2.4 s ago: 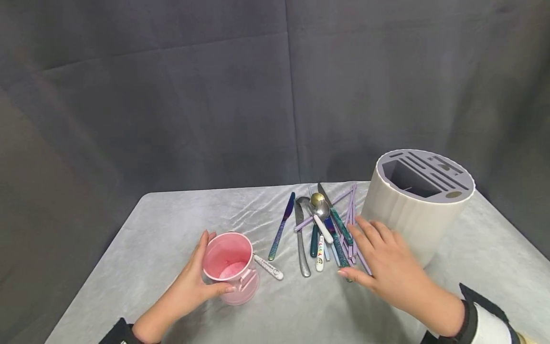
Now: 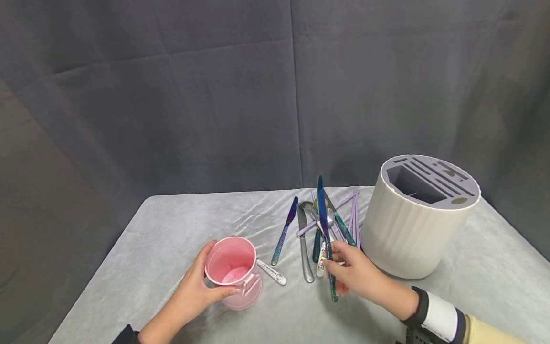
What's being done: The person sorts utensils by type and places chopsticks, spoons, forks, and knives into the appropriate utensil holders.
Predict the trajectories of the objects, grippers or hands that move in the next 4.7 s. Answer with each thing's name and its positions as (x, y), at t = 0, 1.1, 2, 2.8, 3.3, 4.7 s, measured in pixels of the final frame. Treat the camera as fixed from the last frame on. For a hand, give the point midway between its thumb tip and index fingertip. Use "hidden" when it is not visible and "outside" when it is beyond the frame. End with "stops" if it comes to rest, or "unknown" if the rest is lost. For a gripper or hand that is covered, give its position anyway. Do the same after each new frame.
iridescent table knife: (327, 239) (251, 228) (250, 250) (229, 243) stops
right hand: (322, 256) (248, 244) (251, 254) (269, 242) (313, 226) (334, 229)

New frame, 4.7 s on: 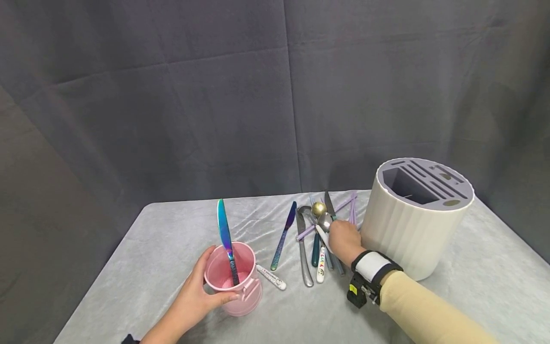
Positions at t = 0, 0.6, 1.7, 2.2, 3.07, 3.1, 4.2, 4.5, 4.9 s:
green-handled steel knife: (333, 217) (331, 205) (313, 204) (267, 200) (242, 247) (243, 248) (243, 240) (233, 242) (233, 242)
right hand: (334, 232) (332, 219) (306, 218) (262, 212) (241, 250) (241, 250) (252, 231) (265, 232) (296, 226)

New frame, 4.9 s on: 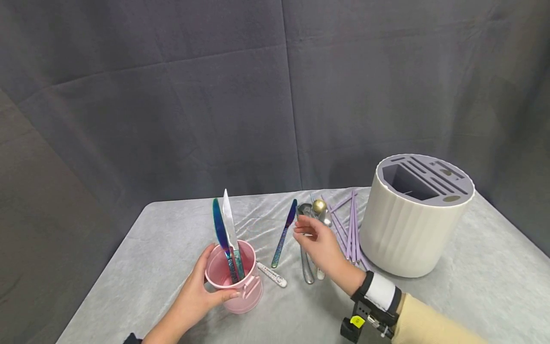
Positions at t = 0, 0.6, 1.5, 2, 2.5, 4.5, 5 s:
left hand: (230, 262) (225, 260) (218, 254) (219, 234) (293, 229) (352, 240) unknown
right hand: (296, 224) (359, 208) (470, 192) (453, 198) (438, 200) (432, 200) (432, 201)

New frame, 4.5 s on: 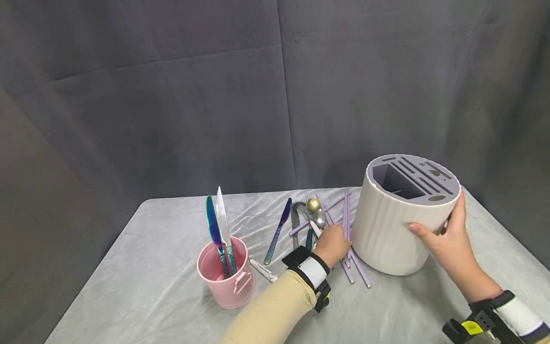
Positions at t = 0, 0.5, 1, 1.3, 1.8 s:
lavender chopstick: (345, 221) (344, 211) (343, 202) (332, 201) hidden

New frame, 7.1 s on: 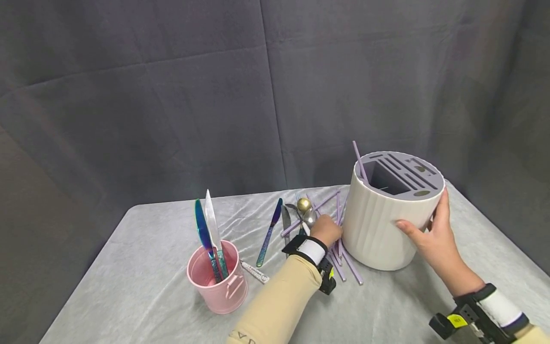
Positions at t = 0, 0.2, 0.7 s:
lavender chopstick: (338, 223) (333, 225) (317, 200)
left hand: (334, 226) (330, 225) (324, 212)

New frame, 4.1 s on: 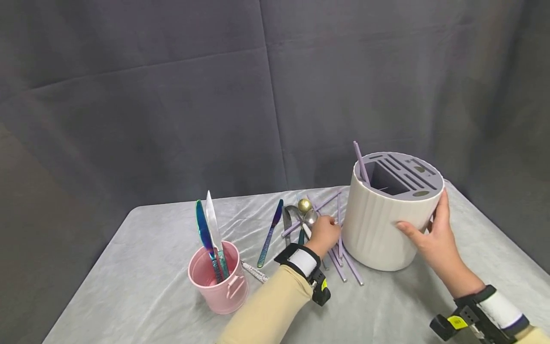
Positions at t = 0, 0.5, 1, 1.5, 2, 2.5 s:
lavender chopstick: (339, 228) (339, 228) (340, 230) (331, 213) (323, 194) (324, 178)

